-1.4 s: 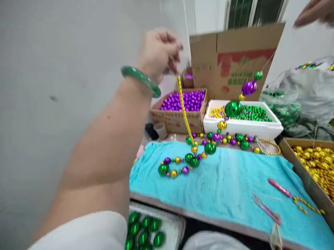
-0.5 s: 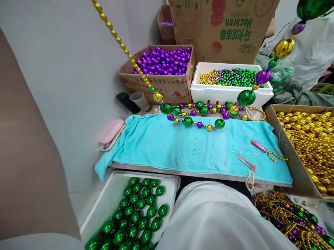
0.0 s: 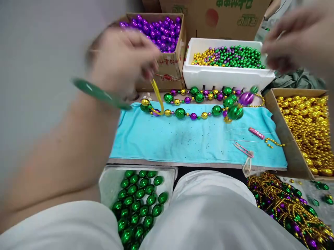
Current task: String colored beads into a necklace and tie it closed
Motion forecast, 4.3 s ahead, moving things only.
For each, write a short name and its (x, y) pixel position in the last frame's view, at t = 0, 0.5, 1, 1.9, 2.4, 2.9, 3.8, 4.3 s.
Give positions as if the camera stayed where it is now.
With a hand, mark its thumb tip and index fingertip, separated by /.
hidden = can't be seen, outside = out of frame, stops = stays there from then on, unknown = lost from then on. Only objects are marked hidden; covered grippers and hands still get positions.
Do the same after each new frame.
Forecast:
green, purple and gold bead necklace strand: (184, 116) (189, 116) (195, 115) (196, 112) (200, 112) (199, 112) (195, 111) (203, 116)
pink thread snips with cord loop: (244, 150) (244, 150) (244, 150) (246, 140) (226, 125) (226, 125) (255, 136) (255, 136)

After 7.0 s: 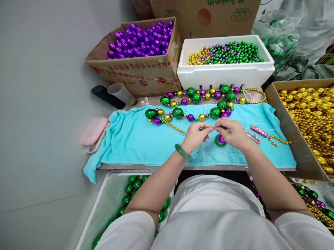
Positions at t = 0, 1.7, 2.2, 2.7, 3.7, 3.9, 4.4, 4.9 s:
green, purple and gold bead necklace strand: (190, 117) hidden hidden (191, 108) (196, 108) stops

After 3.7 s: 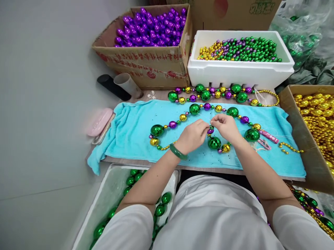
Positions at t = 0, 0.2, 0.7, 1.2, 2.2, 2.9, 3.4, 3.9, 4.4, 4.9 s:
left hand: (208, 129)/(209, 131) (205, 130)/(207, 129) (205, 129)/(211, 127) (204, 122)/(203, 125) (201, 127)/(205, 126) (203, 125)/(202, 127) (204, 122)/(201, 125) (201, 127)/(202, 129) (196, 128)/(201, 126) (199, 127)/(201, 127)
right hand: (211, 123)/(211, 125) (211, 127)/(209, 130) (213, 129)/(212, 129) (207, 123)/(207, 125) (206, 128)/(207, 128) (205, 125)/(207, 125) (205, 123)/(204, 123) (208, 118)/(203, 118) (201, 129)/(201, 128) (202, 128)/(205, 127)

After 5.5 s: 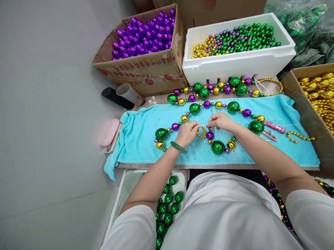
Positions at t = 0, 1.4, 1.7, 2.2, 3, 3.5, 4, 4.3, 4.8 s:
left hand: (200, 127)/(200, 130) (208, 129)/(205, 133) (209, 131)/(205, 135) (217, 139)/(216, 141) (213, 132)/(215, 136) (206, 126)/(207, 129) (210, 126)/(208, 129) (211, 130)/(210, 131) (215, 133)/(212, 137)
right hand: (204, 127)/(208, 126) (212, 125)/(218, 125) (214, 121)/(221, 123) (211, 120)/(219, 123) (216, 118)/(222, 119) (214, 118)/(220, 119) (214, 117)/(221, 117) (209, 116)/(217, 118) (206, 125)/(210, 129)

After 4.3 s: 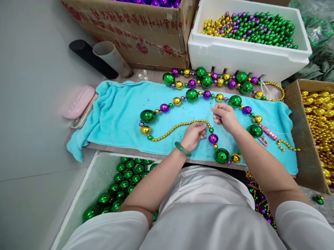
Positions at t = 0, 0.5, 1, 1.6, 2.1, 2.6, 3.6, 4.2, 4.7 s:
left hand: (208, 125)/(206, 125) (211, 128)/(206, 132) (207, 130)/(204, 133) (204, 127)/(204, 132) (200, 127)/(200, 131) (202, 127)/(202, 131) (201, 126)/(202, 131) (202, 132)/(200, 137) (195, 133)/(196, 136)
right hand: (210, 109)/(218, 112) (205, 118)/(209, 124) (196, 150)/(195, 150) (207, 132)/(203, 130) (210, 127)/(208, 128) (195, 117)/(201, 122) (206, 132)/(203, 131) (208, 126)/(209, 128) (215, 127)/(214, 128)

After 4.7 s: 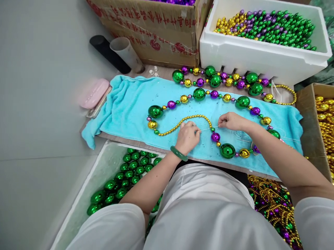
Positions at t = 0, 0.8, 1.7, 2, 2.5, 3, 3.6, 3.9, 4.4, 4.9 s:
left hand: (200, 131)/(200, 134) (210, 123)/(209, 121) (211, 122)/(211, 122) (210, 122)/(210, 122) (210, 122)/(209, 121) (210, 124)/(212, 119) (210, 123)/(213, 123) (203, 125)/(204, 128) (200, 127)/(201, 130) (205, 115)/(205, 116)
right hand: (220, 127)/(219, 128) (217, 122)/(216, 124) (216, 117)/(208, 114) (213, 121)/(213, 122) (213, 123)/(212, 123) (214, 122)/(212, 122) (211, 125)/(210, 124) (223, 126)/(223, 127) (227, 125)/(227, 125) (214, 117)/(216, 117)

